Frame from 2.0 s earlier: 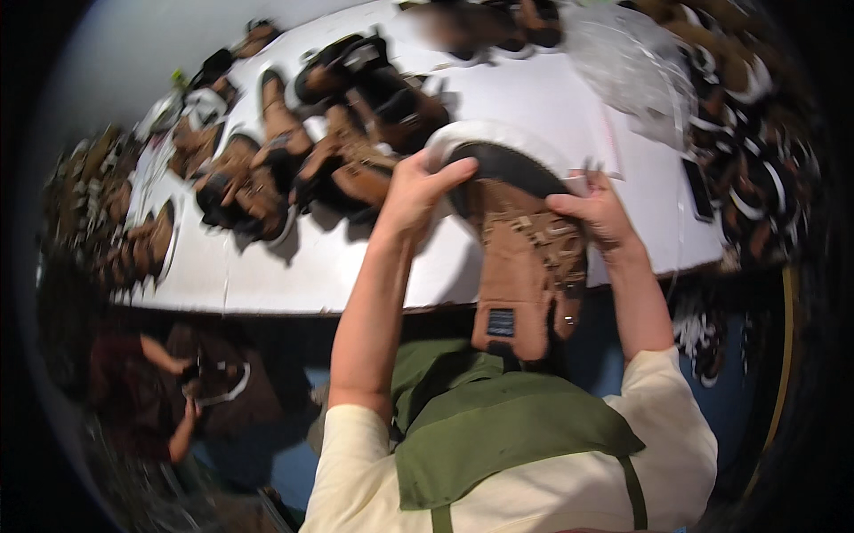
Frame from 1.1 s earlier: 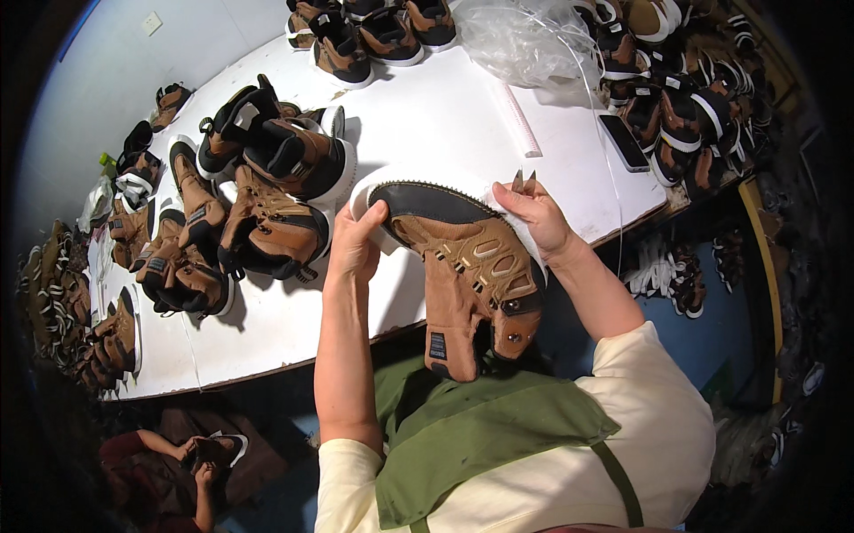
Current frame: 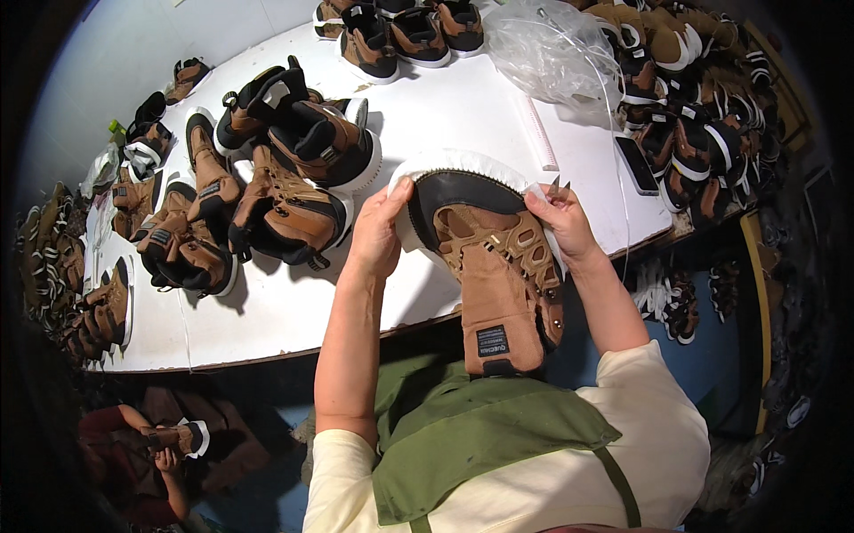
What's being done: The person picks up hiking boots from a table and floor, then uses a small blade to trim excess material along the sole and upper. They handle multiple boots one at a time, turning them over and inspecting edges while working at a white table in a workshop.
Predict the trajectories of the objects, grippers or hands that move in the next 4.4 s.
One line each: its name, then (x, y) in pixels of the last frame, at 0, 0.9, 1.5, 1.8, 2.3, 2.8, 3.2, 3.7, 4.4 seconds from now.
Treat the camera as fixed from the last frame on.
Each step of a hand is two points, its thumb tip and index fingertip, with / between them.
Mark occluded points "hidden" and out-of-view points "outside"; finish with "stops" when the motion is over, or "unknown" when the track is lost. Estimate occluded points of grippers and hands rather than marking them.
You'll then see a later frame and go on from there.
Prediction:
brown and black hiking boot upper: (491, 256) (479, 264) (483, 254) (487, 249) (508, 215) (514, 199) (517, 195) (525, 197) (517, 191)
small thread snips: (558, 192) (543, 204) (553, 227) (558, 221) (587, 211) (586, 207) (588, 209) (595, 202) (592, 176)
left hand: (403, 177)/(426, 175) (411, 160)/(438, 164) (408, 154)/(435, 153) (412, 149)/(440, 149) (409, 166)/(412, 159) (443, 233)/(446, 229) (473, 255)/(472, 243) (481, 288)/(460, 255) (498, 263)/(488, 222)
right hand: (527, 196)/(520, 201) (512, 226)/(514, 230) (534, 227)/(524, 231) (535, 221)/(530, 235) (560, 202)/(546, 202) (560, 195)/(546, 197) (561, 197)/(547, 191) (570, 192)/(554, 187) (565, 171)/(552, 168)

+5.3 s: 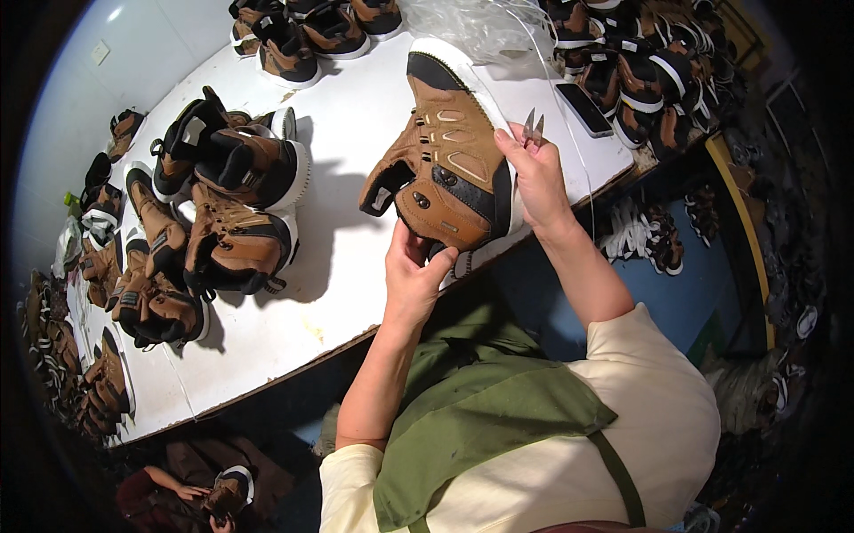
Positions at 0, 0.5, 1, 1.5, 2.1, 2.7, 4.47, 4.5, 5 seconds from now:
brown and black hiking boot upper: (450, 157) (452, 156) (454, 156) (465, 157) (463, 170) (455, 149) (414, 247) (416, 244) (370, 240)
small thread snips: (532, 131) (534, 134) (538, 145) (555, 169) (544, 169) (520, 172) hidden hidden (463, 231)
left hand: (455, 249)/(434, 203) (457, 248)/(437, 204) (449, 252)/(432, 208) (452, 258)/(438, 213) (446, 256)/(435, 210) (440, 187)/(436, 177) (407, 322)/(404, 300) (407, 323)/(405, 301) (408, 308)/(397, 280)
right hand: (499, 130)/(482, 131) (502, 132)/(485, 130) (510, 139)/(488, 130) (524, 155)/(503, 145) (512, 161)/(498, 144) (500, 172)/(506, 191) (462, 270)/(462, 284) (463, 271)/(464, 285) (440, 241)/(438, 237)

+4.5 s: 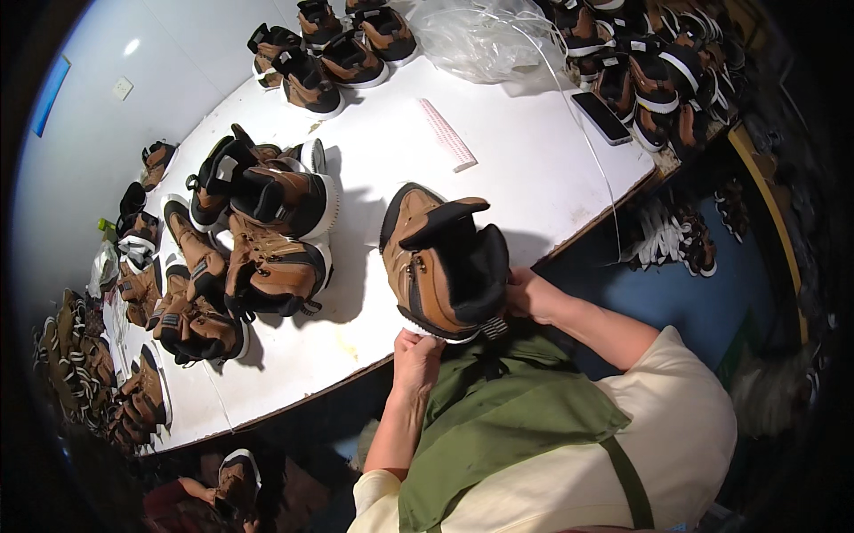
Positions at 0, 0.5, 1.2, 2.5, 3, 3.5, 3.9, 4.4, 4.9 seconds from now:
brown and black hiking boot upper: (443, 264) (399, 262) (416, 251) (425, 229) (410, 217) (384, 179) (395, 164) (399, 167) (404, 168)
small thread snips: hidden (487, 250) (491, 249) (497, 233) (480, 229) (483, 181) (491, 173) (498, 186) (506, 183)
left hand: (437, 339)/(435, 318) (437, 326)/(426, 299) (454, 324)/(455, 304) (452, 301)/(455, 289) (439, 288)/(436, 273) (417, 245)/(425, 244) (409, 232)/(409, 238) (424, 233)/(426, 239) (391, 229)/(412, 227)
right hand: (490, 288)/(491, 302) (466, 260)/(464, 256) (474, 263)/(471, 265) (486, 255)/(487, 265) (470, 256)/(475, 252) (457, 204)/(462, 209) (467, 209)/(472, 202) (471, 176)/(487, 196) (480, 175)/(499, 200)

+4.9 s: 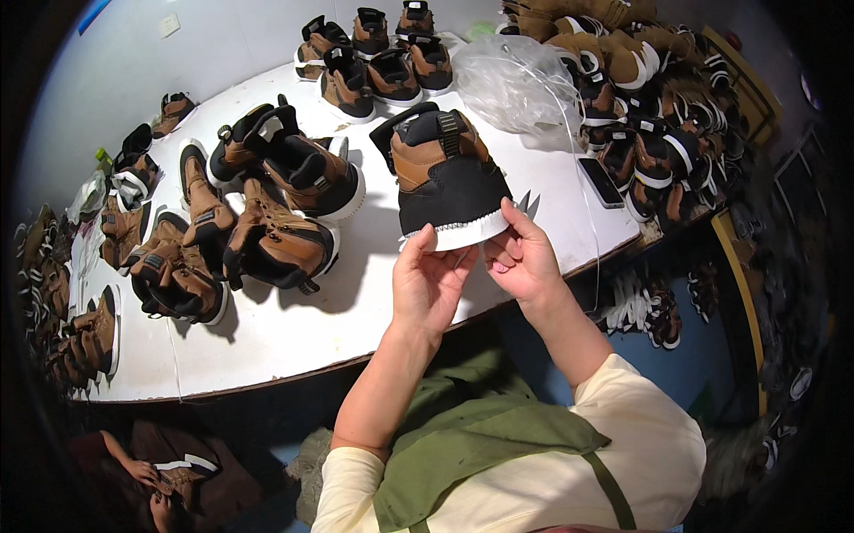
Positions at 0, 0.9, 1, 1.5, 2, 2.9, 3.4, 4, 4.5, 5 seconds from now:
brown and black hiking boot upper: (446, 176) (449, 180) (451, 179) (420, 243) (445, 259) (436, 264) (437, 243) (423, 278) (399, 271) (397, 270)
small thread snips: (526, 211) (533, 212) (535, 212) (499, 217) (529, 238) hidden hidden hidden hidden hidden
left hand: (421, 225)/(440, 227) (422, 241)/(445, 245) (424, 240)/(448, 245) (357, 229)/(326, 209) (383, 260)/(377, 242) (376, 269)/(369, 247) (368, 273)/(360, 249) (350, 352)/(338, 327) (336, 354)/(320, 333) (335, 350)/(320, 330)
right hand: (507, 198)/(516, 224) (516, 196)/(523, 224) (519, 195)/(526, 224) (463, 224)/(486, 242) (496, 248)/(497, 245) (505, 244)/(504, 245) (530, 207)/(523, 207) (520, 252)/(510, 222) (507, 254)/(496, 225) (503, 255)/(494, 227)

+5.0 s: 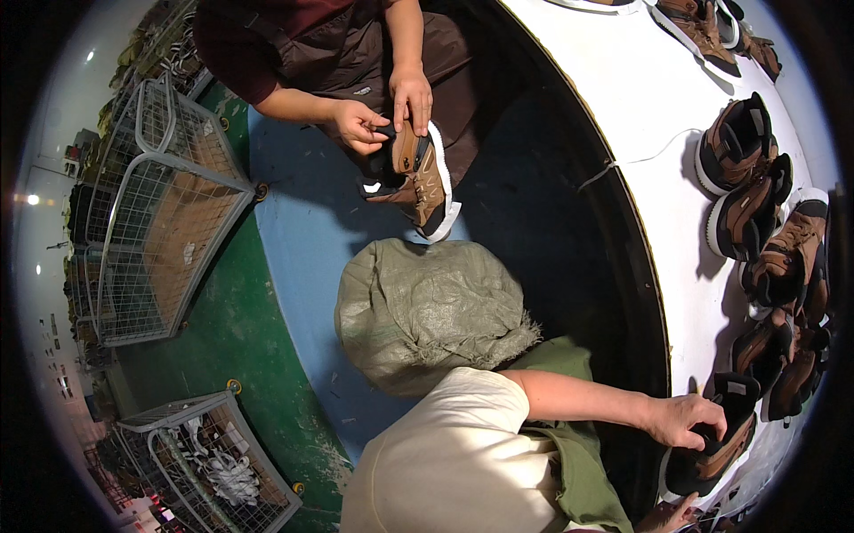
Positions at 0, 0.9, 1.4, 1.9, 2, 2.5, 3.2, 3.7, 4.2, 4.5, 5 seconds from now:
brown and black hiking boot upper: (710, 442) (694, 466) (697, 491) (696, 501) (697, 502) (693, 505) (701, 496) stops
left hand: (697, 451)/(713, 438) (687, 466)/(703, 455) (700, 471)/(714, 457) (698, 490)/(703, 480) (701, 489)/(702, 482) (709, 482)/(704, 480) (711, 478)/(702, 476) (692, 496)/(702, 476) (701, 482)/(701, 475) (701, 481)/(700, 477) (687, 498)/(689, 491)
right hand: (681, 489)/(700, 481) (671, 511)/(678, 505) (685, 519)/(694, 510) (677, 522)/(682, 520) (679, 522)/(681, 522) (685, 524)/(680, 528) (681, 523)/(680, 522) (676, 521)/(671, 520) (676, 521)/(672, 521) (680, 518)/(678, 516) outside

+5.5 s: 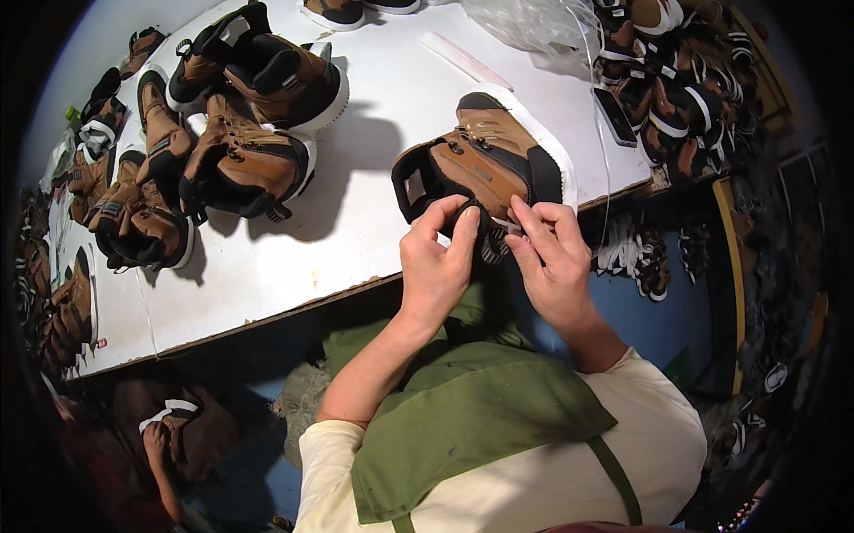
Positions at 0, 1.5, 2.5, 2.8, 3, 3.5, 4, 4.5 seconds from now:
brown and black hiking boot upper: (486, 171) (485, 163) (476, 155) stops
small thread snips: (510, 227) (500, 214) (493, 208) (491, 219) (497, 223) (488, 226) (482, 227) (476, 227)
left hand: (473, 213)/(467, 207) (478, 211)/(471, 200) (451, 205)/(448, 201) (454, 219)/(448, 206) (464, 222)/(458, 206) (461, 220)/(467, 208) (450, 217)/(454, 210) (446, 217)/(449, 214)
right hand: (508, 240)/(517, 201) (504, 221)/(509, 198) (491, 216)/(498, 187) (489, 225)/(497, 199) (493, 230)/(503, 204) (494, 236)/(503, 210) (490, 242)/(498, 217) (487, 239)/(490, 217)

